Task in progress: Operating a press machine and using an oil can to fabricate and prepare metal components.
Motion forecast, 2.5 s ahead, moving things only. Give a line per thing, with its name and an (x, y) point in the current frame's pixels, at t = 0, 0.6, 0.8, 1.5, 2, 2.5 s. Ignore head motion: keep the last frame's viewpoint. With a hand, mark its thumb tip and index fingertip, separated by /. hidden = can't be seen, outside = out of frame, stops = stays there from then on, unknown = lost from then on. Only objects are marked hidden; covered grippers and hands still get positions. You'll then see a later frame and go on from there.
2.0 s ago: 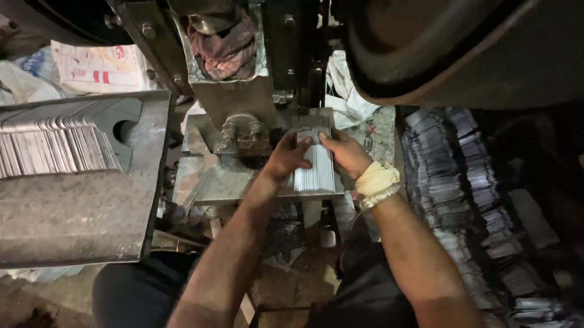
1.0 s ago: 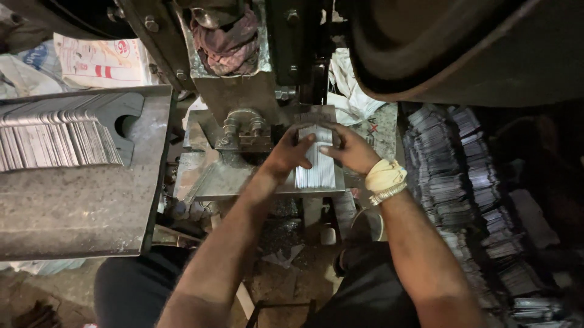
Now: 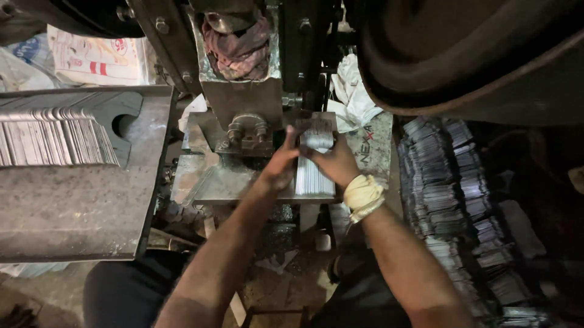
left hand: (297, 141)/(307, 126) (266, 156)/(301, 137) (306, 134)/(310, 124) (290, 134)/(295, 119) (285, 254)/(290, 233) (278, 259)/(280, 257)
right hand: (303, 150)/(316, 129) (308, 146)/(320, 130) (311, 145)/(323, 132) (293, 146)/(318, 134) (295, 141)/(335, 138) (296, 142)/(321, 130)

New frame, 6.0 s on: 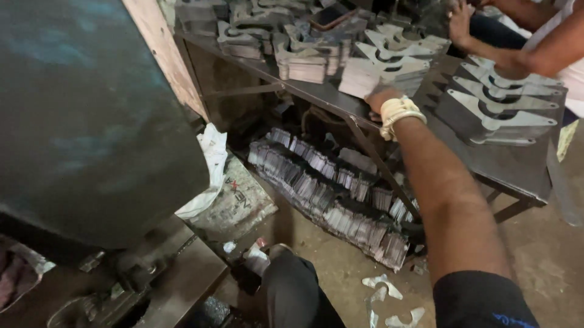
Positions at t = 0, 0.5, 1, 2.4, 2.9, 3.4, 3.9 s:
right hand: (366, 99)/(371, 103) (362, 85)/(370, 90) (358, 81)/(369, 83) unknown

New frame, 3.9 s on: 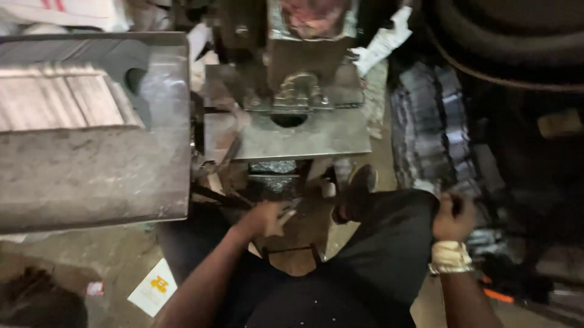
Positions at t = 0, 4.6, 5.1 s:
orange oil can: (497, 294) (496, 235) (319, 185)
small grey metal piece: (287, 214) hidden (267, 203)
left hand: (286, 223)/(288, 206) (282, 237)/(279, 232) (259, 218)/(265, 194)
right hand: (448, 194)/(451, 193) (511, 280)/(495, 263) (361, 179)/(341, 182)

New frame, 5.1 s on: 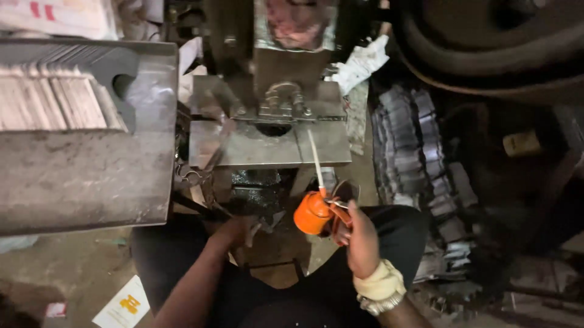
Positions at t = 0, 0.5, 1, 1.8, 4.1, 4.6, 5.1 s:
orange oil can: (315, 212) (293, 186) (285, 183) (281, 194) (489, 298) (444, 155) hidden
left hand: (248, 243)/(255, 218) (257, 223)/(256, 217) (265, 214)/(260, 214) (263, 216)/(258, 213) unknown
right hand: (355, 206)/(334, 209) (319, 175)/(312, 178) (311, 177)/(306, 184) (312, 187)/(304, 192) (479, 299)/(469, 299) (419, 181)/(423, 182) (390, 185)/(384, 179)

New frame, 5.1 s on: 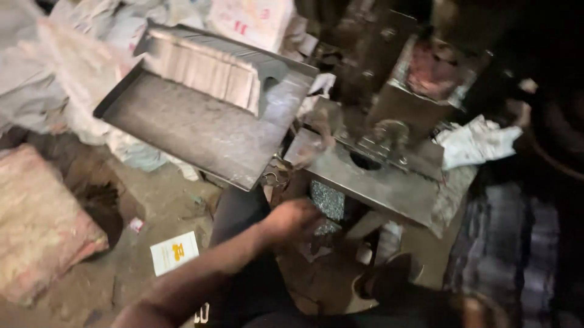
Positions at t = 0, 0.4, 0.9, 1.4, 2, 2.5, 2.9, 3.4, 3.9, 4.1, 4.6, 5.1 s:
small stack of metal blanks: hidden hidden (252, 89) (255, 79) (243, 114) (230, 134) (229, 134) (275, 118) (297, 118) (302, 121) (305, 135) (315, 127)
small grey metal piece: hidden hidden hidden (349, 261) (355, 262) (357, 267) (361, 266) (360, 265) (367, 272) (367, 271) (365, 273) (357, 277)
left hand: (315, 224)/(318, 213) (263, 105)/(254, 69) (258, 86)/(238, 58) (264, 81)/(237, 64) (252, 108)/(226, 94) (234, 139)/(213, 122) (234, 139)/(215, 123) (289, 121)/(261, 102) (312, 128)/(295, 101) (315, 140)/(307, 106) (301, 156)/(305, 128) (310, 146)/(322, 130)
right hand: (456, 285)/(451, 276) (344, 278)/(346, 266) (339, 263)/(345, 250) (343, 263)/(350, 250) (346, 263)/(352, 253) (349, 270)/(357, 259) (351, 270)/(359, 261) (352, 273)/(360, 261) (357, 278)/(366, 268) (358, 278)/(370, 265) (359, 282)/(366, 272) (349, 281)/(361, 270)

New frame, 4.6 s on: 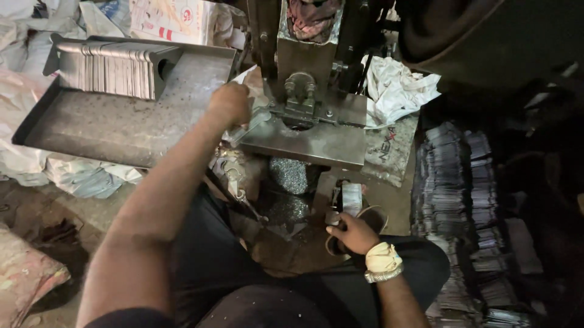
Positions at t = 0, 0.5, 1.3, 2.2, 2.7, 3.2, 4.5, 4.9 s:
small stack of metal blanks: (248, 109) (252, 97) (246, 98) stops
notched metal plate: hidden hidden (294, 128) (294, 119) (284, 134) (299, 140) (312, 168) (355, 137)
small grey metal piece: (333, 220) (328, 227) (306, 216) hidden hidden hidden hidden hidden
left hand: (246, 127)/(243, 100) (250, 113)/(256, 96) (286, 157)/(296, 141) (291, 153)/(297, 139) (260, 128)/(260, 106) (239, 110)/(241, 96) (287, 158)/(291, 143) (290, 155)/(293, 139)
right hand: (328, 229)/(334, 220) (321, 232)/(331, 220) (300, 225)/(305, 212) (305, 145)/(297, 128) (297, 147)/(296, 141) (306, 128)/(301, 134) (325, 150)/(327, 152) (362, 132)/(367, 133)

